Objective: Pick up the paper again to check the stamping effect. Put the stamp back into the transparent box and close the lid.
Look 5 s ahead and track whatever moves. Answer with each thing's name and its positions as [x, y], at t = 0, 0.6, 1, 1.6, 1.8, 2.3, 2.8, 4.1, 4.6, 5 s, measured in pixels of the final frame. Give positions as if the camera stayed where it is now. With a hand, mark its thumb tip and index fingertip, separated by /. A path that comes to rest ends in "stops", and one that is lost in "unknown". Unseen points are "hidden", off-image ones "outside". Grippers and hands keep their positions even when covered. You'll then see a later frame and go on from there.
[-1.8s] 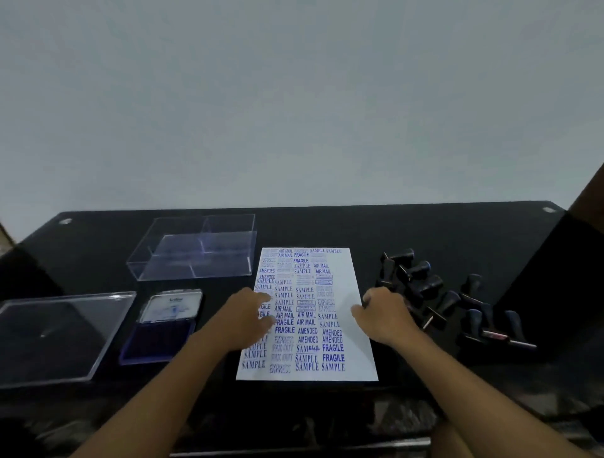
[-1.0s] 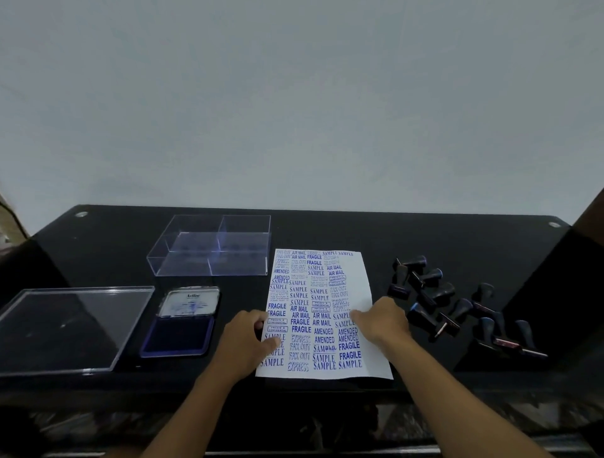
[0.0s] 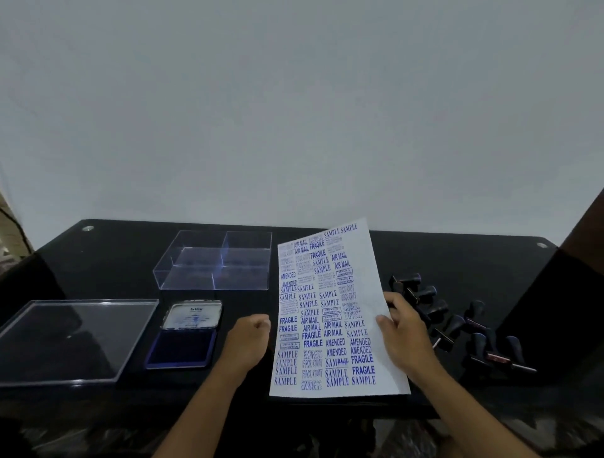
stamped white paper sheet: [332, 310] [339, 231] [335, 226] [332, 254] [326, 300] [322, 324] [320, 318] stops
black stamp with light blue cap: [419, 332] [419, 332] [419, 332] [419, 332] [419, 332] [419, 332] [419, 332] [389, 300] [236, 239] [228, 273]
black stamp with purple cap: [449, 331] [449, 331] [449, 331] [449, 331] [449, 331] [449, 331] [449, 331] [424, 295] [275, 246] [255, 270]
left hand: [265, 324]/[265, 334] [272, 256]/[282, 243] [264, 253]/[271, 242] [267, 280]/[274, 267] [270, 312]/[272, 298] [272, 330]/[273, 322] [268, 327]/[269, 319] [395, 300]/[394, 290] [237, 242]/[234, 230] [234, 257]/[232, 253]
right hand: [382, 318]/[372, 302] [394, 251]/[394, 235] [391, 248]/[392, 233] [384, 280]/[385, 259] [376, 314]/[379, 290] [367, 338]/[363, 332] [365, 329]/[366, 314] [419, 295]/[423, 290] [271, 245]/[273, 242] [253, 253]/[256, 249]

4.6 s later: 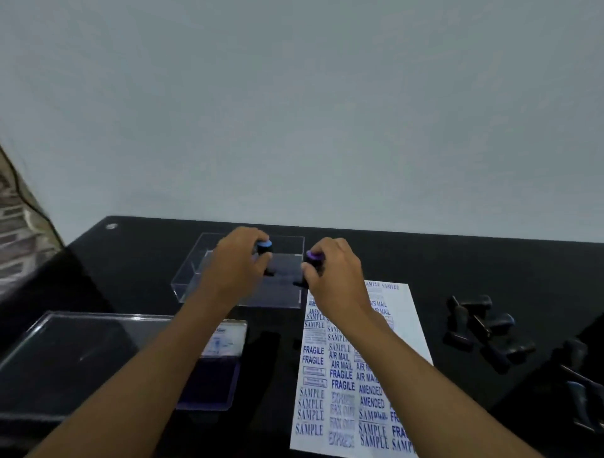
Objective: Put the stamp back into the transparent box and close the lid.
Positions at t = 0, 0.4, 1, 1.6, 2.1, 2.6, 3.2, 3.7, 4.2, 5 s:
black stamp with light blue cap: [264, 253] [255, 288] [262, 294] [260, 294] [260, 294] [260, 294] hidden hidden hidden hidden
black stamp with purple cap: [312, 264] [287, 286] [288, 289] [292, 294] [292, 294] [292, 294] hidden hidden hidden hidden
black stamp with blue cap: hidden hidden hidden hidden [599, 399] [544, 382] [285, 256] [270, 270] [271, 275] hidden
black stamp with blue cap and red label: hidden hidden hidden hidden outside [567, 387] [321, 266] [288, 267] [282, 272] hidden
left hand: [266, 256]/[263, 241] [262, 270]/[260, 264] [278, 264]/[272, 255] [489, 337]/[479, 340] outside/[589, 395] [549, 386]/[551, 381] [290, 257]/[288, 248] [276, 272]/[272, 265] [276, 264]/[275, 267] [552, 348]/[550, 345]
right hand: [307, 263]/[310, 259] [284, 265]/[288, 260] [292, 264]/[299, 261] [526, 347]/[530, 350] outside [574, 392]/[564, 368] [316, 268]/[319, 258] [286, 263]/[290, 257] [280, 263]/[286, 250] [597, 358]/[596, 347]

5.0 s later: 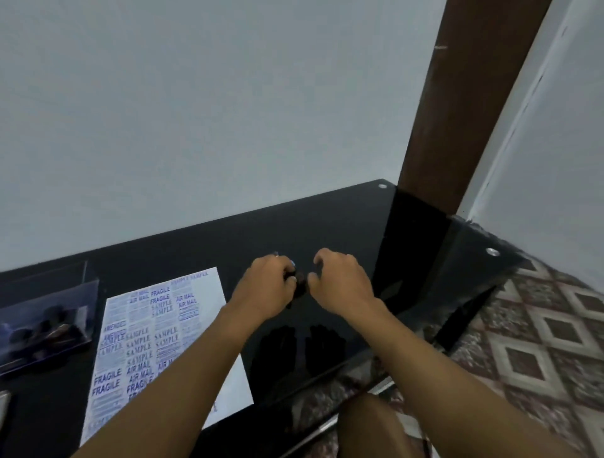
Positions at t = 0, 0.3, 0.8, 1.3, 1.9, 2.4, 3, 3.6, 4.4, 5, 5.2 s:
black stamp with red cap: hidden hidden [288, 284] [163, 289] outside [49, 295] [66, 292] [37, 307] stops
black stamp with dark blue cap: hidden hidden [342, 292] [188, 276] [30, 253] [56, 281] [63, 283] hidden hidden hidden hidden
black stamp with red cap: [256, 287] [256, 287] [256, 287] [256, 287] [256, 287] [256, 287] [256, 287] [256, 287] [256, 274] [20, 285] outside
black stamp with purple cap: [331, 273] [331, 273] [331, 273] [331, 273] hidden hidden hidden hidden [306, 270] [72, 278] [26, 271]
left hand: [292, 275]/[293, 273] [304, 288]/[305, 264] [288, 285]/[296, 272] [162, 288]/[161, 276] outside [35, 292]/[31, 282] [48, 269]/[50, 266] [246, 273]/[246, 258] [255, 280]/[260, 265] [25, 292]/[22, 275] outside
right hand: [312, 270]/[315, 262] [351, 284]/[358, 266] [334, 289]/[331, 273] [193, 278]/[189, 275] [29, 251]/[35, 243] [68, 279]/[65, 275] [59, 267]/[76, 265] [285, 263]/[292, 255] [302, 270]/[303, 266] [67, 280]/[61, 273] [19, 275]/[16, 268]

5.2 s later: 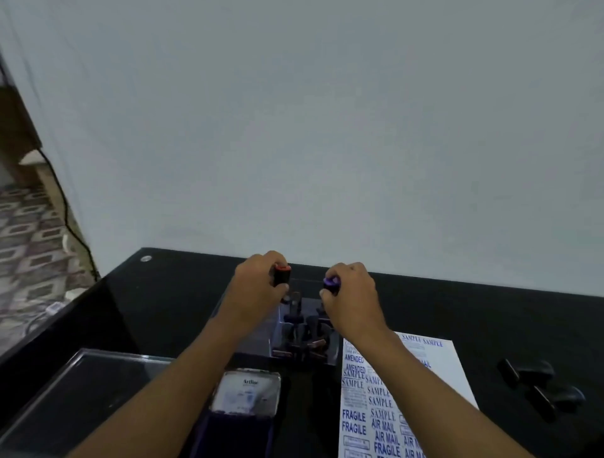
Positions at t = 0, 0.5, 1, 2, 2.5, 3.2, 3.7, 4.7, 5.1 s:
black stamp with red cap: [280, 276] [270, 293] [273, 299] hidden hidden hidden hidden [269, 305] [269, 305]
black stamp with purple cap: [330, 286] [306, 286] [309, 295] hidden hidden hidden hidden hidden hidden
black stamp with violet cap: [527, 372] [527, 372] [527, 372] [537, 368] [521, 366] [273, 258] [247, 283] [238, 300] [238, 300]
black stamp with light blue cap: [556, 399] hidden hidden [568, 396] [554, 387] [305, 261] [257, 279] [254, 302] [254, 302]
left hand: [285, 287]/[285, 268] [277, 297]/[273, 288] [281, 285]/[279, 278] [542, 365]/[567, 359] [521, 364]/[545, 367] [273, 263]/[275, 252] [242, 284]/[244, 275] [233, 335]/[227, 340] [215, 381]/[216, 390]
right hand: [324, 287]/[324, 280] [309, 292]/[311, 288] [309, 294]/[313, 294] [573, 382]/[587, 385] [558, 375]/[560, 384] [301, 264]/[300, 258] [255, 282]/[255, 278] [272, 316]/[274, 329] [277, 390]/[282, 391]

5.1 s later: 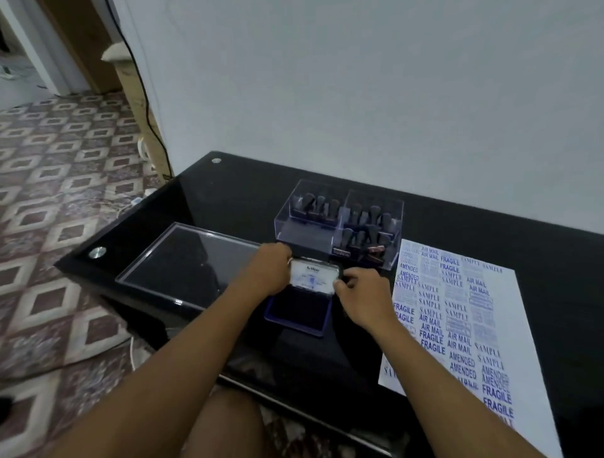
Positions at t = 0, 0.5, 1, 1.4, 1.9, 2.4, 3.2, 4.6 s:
Artline ink pad: [306, 294] [305, 290] [299, 305] [300, 306] [316, 228] [315, 203] [313, 242] [306, 234]
clear plastic box lid: [193, 266] [193, 266] [193, 266] [193, 266] [193, 266] [193, 266] [193, 266] [207, 260]
left hand: [284, 262]/[285, 269] [277, 267]/[288, 243] [274, 309]/[271, 297] [272, 320]/[268, 311] [284, 245]/[290, 233] [301, 207]/[307, 217] [299, 228]/[300, 232] [134, 255]/[137, 260]
right hand: [338, 278]/[340, 281] [334, 283]/[337, 273] [333, 315]/[323, 304] [323, 311]/[326, 316] [338, 222]/[338, 224] [318, 206]/[321, 205] [306, 217]/[309, 218] [255, 288]/[251, 283]

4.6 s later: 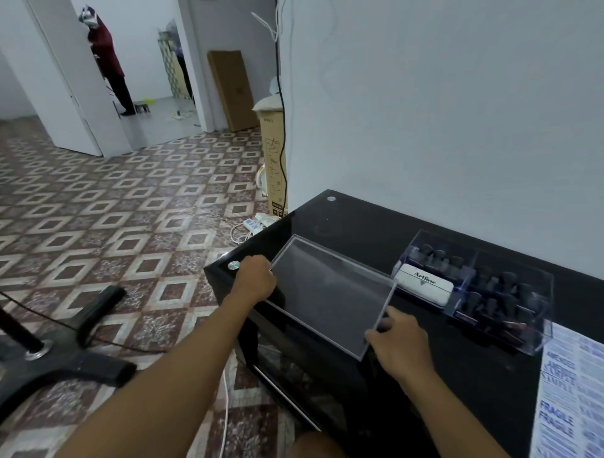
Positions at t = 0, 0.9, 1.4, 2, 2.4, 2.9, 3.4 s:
clear plastic box lid: [327, 294] [482, 265] [477, 272] [478, 272] [482, 277] [501, 290] [501, 290]
left hand: [265, 274]/[266, 279] [394, 247]/[397, 255] [394, 251]/[395, 263] [399, 253]/[401, 264] [399, 257]/[402, 268] [453, 288]/[451, 276] outside/[581, 453]
right hand: [373, 335]/[369, 328] [573, 314]/[555, 304] [562, 315]/[546, 311] [551, 309]/[553, 292] [556, 314]/[558, 298] outside outside

